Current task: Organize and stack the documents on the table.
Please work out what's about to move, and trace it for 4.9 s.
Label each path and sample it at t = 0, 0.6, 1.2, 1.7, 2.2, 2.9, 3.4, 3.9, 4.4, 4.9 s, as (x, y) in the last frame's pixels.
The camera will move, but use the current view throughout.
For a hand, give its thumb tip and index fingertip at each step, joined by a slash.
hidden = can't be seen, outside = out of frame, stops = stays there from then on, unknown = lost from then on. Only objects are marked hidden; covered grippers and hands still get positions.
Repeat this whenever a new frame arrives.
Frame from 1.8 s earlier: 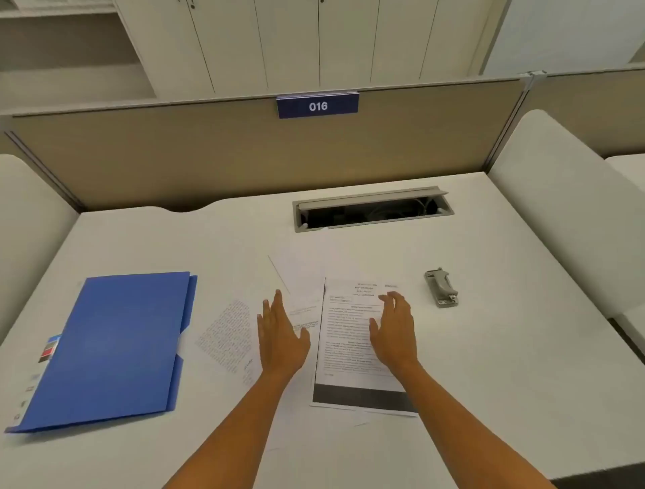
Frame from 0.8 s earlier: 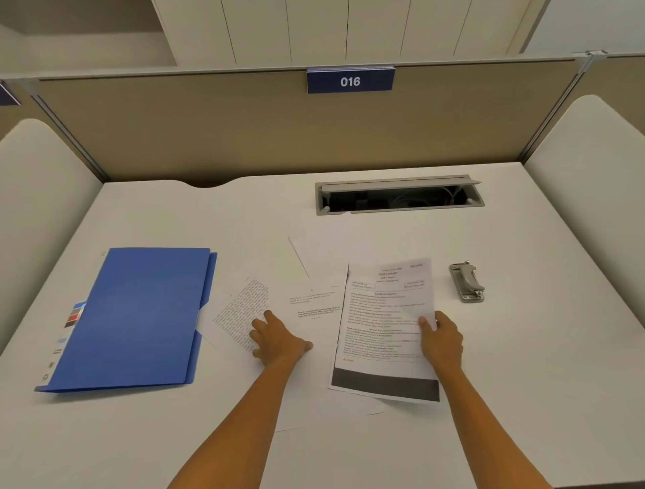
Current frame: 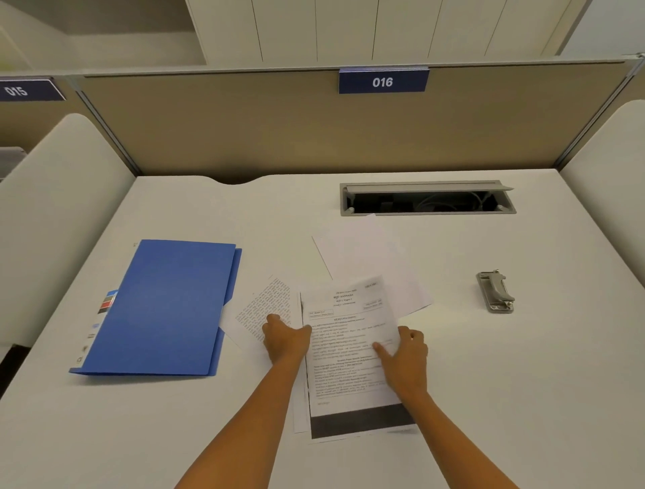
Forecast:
printed paper with black band: (353, 353) (343, 353) (408, 296) (363, 289) (350, 317) (341, 299) (367, 307) (382, 310) (384, 317) (385, 319)
white sheet with dense text: (267, 316) (269, 320) (298, 338) (305, 278) hidden hidden hidden hidden hidden hidden
left hand: (309, 328)/(282, 319) (279, 336)/(239, 343) (286, 339)/(266, 336) (316, 294)/(316, 298) (291, 264)/(330, 276) (330, 287)/(334, 278) (347, 293)/(354, 287) (362, 293)/(341, 281) (359, 301)/(336, 286) (378, 308)/(370, 299)
right hand: (375, 342)/(393, 333) (363, 345)/(374, 341) (425, 309)/(421, 305) (400, 295)/(386, 293) (383, 305)/(381, 306) (385, 323)/(395, 309) (405, 296)/(406, 296) (410, 313)/(428, 311) (406, 317)/(432, 310) (404, 321)/(428, 312)

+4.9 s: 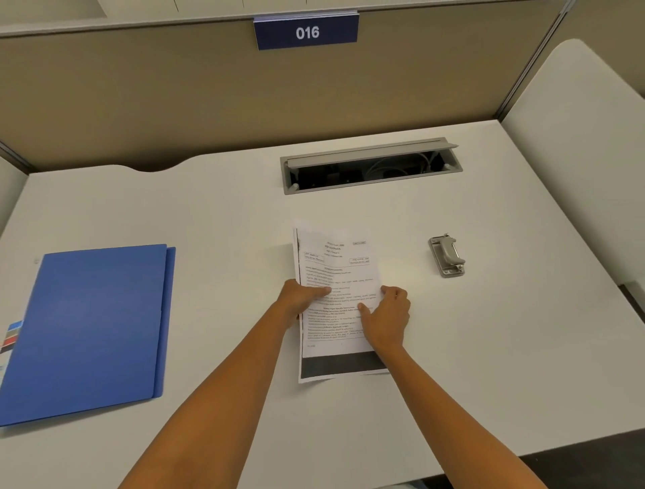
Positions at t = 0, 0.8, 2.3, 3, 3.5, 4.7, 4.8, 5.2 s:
printed paper with black band: (340, 302) (338, 246) (333, 271) (334, 268) (335, 270) (335, 275) (335, 273) (339, 271)
left hand: (330, 293)/(323, 283) (318, 260)/(310, 243) (316, 266)/(302, 245) (309, 266)/(298, 246) (321, 274)/(304, 248) (316, 286)/(302, 256) (316, 288)/(303, 258) (317, 277)/(301, 262)
right hand: (359, 301)/(383, 288) (355, 269)/(362, 252) (353, 276)/(367, 248) (365, 275)/(370, 260) (352, 284)/(365, 257) (353, 287)/(364, 259) (354, 285)/(364, 258) (365, 276)/(365, 267)

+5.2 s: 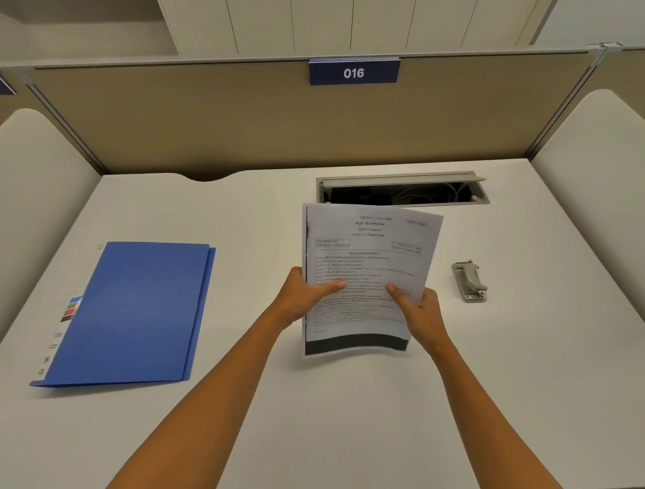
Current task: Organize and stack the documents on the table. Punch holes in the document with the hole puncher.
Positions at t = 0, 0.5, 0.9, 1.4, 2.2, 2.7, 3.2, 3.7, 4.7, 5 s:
printed paper with black band: (365, 279) (376, 317) (403, 311) (444, 284) (459, 273) (521, 283) (511, 286) (426, 280) (355, 312) (353, 314)
metal hole punch: (469, 281) (469, 281) (469, 281) hidden hidden (446, 276) (429, 274) (341, 269) (294, 299) (293, 299)
left hand: (345, 282)/(330, 269) (341, 302)/(340, 303) (357, 292)/(356, 299) (361, 281)/(362, 282) (338, 280)/(336, 269) (445, 273)/(435, 279) (424, 273)/(420, 278) (336, 266)/(333, 271) (291, 294)/(286, 297) (291, 295)/(285, 297)
right hand: (389, 286)/(389, 278) (399, 306)/(399, 303) (426, 306)/(424, 303) (470, 279)/(470, 277) (488, 279)/(487, 277) (533, 300)/(531, 293) (519, 300)/(516, 294) (444, 283)/(442, 282) (378, 301)/(379, 302) (376, 303)/(377, 303)

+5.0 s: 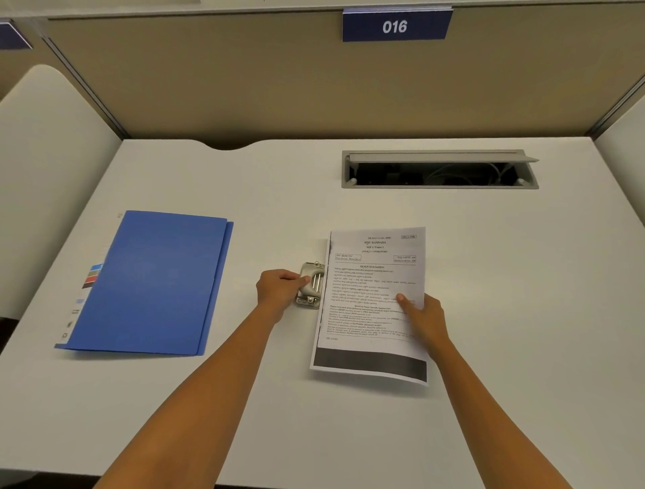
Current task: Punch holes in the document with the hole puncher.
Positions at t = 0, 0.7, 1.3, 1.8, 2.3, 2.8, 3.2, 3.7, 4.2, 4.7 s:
printed paper with black band: (373, 302) (360, 300) stops
left hand: (309, 278)/(303, 280) (312, 281)/(303, 283) (311, 282)/(303, 283) (300, 262)/(295, 270) (289, 246)/(284, 246) (319, 242)/(300, 233) (324, 246)/(301, 234) (325, 249)/(298, 231) (325, 249)/(302, 232) (289, 254)/(284, 262)
right hand: (399, 294)/(400, 293) (385, 292)/(388, 292) (385, 289)/(387, 288) (390, 281)/(396, 295) (399, 280)/(401, 302) (398, 280)/(401, 299) (398, 279)/(403, 301) (397, 280)/(402, 300) (392, 284)/(400, 294) (396, 285)/(396, 295)

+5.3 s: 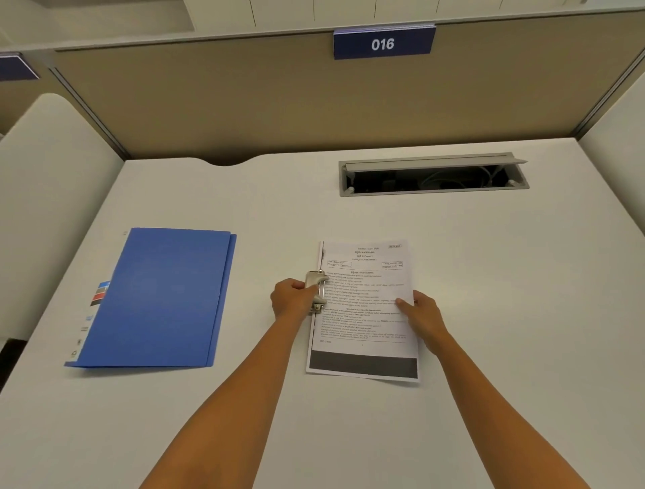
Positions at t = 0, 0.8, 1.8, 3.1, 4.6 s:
printed paper with black band: (364, 307) (444, 282) (529, 217) (402, 295) (417, 303)
metal hole punch: (315, 291) (367, 289) (486, 292) (495, 297) (495, 297)
left hand: (317, 287)/(310, 289) (368, 287)/(361, 292) (481, 302)/(480, 295) (367, 307)/(349, 283) (342, 294)/(321, 272)
right hand: (397, 298)/(397, 295) (473, 291)/(471, 283) (529, 252)/(513, 245) (437, 289)/(439, 285) (434, 275)/(453, 266)

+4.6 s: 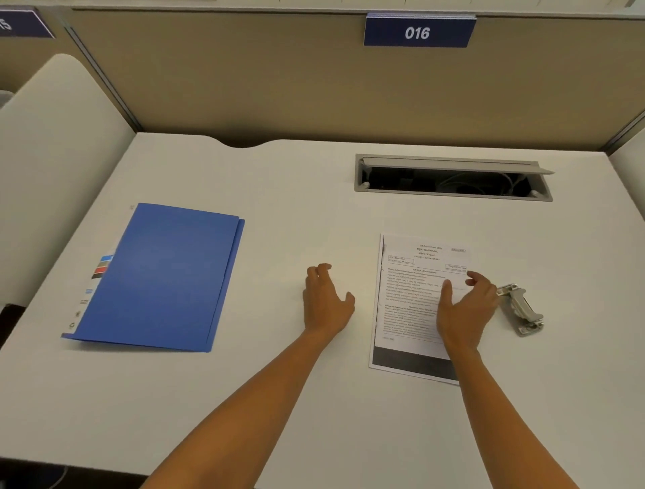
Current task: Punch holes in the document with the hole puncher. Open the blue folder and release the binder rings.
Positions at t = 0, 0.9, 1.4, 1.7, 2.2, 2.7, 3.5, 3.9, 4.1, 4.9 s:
blue ring binder folder: (159, 276) (168, 276) (185, 278) (223, 278) (283, 282) (289, 283) (257, 279) (235, 278) (231, 280) (229, 285)
left hand: (350, 293)/(330, 267) (172, 294)/(106, 267) (186, 300)/(124, 272) (225, 309)/(164, 276) (285, 338)/(238, 285) (270, 353)/(244, 298) (204, 321)/(208, 315) (181, 316)/(173, 315) (189, 321)/(165, 317) (191, 318)/(137, 326)
right hand: (448, 283)/(470, 276) (319, 306)/(325, 285) (295, 313)/(298, 294) (287, 325)/(291, 307) (317, 329)/(331, 309) (334, 315)/(343, 308) (321, 334)/(328, 313) (304, 342)/(325, 311) (303, 343)/(324, 311) (297, 348)/(313, 303)

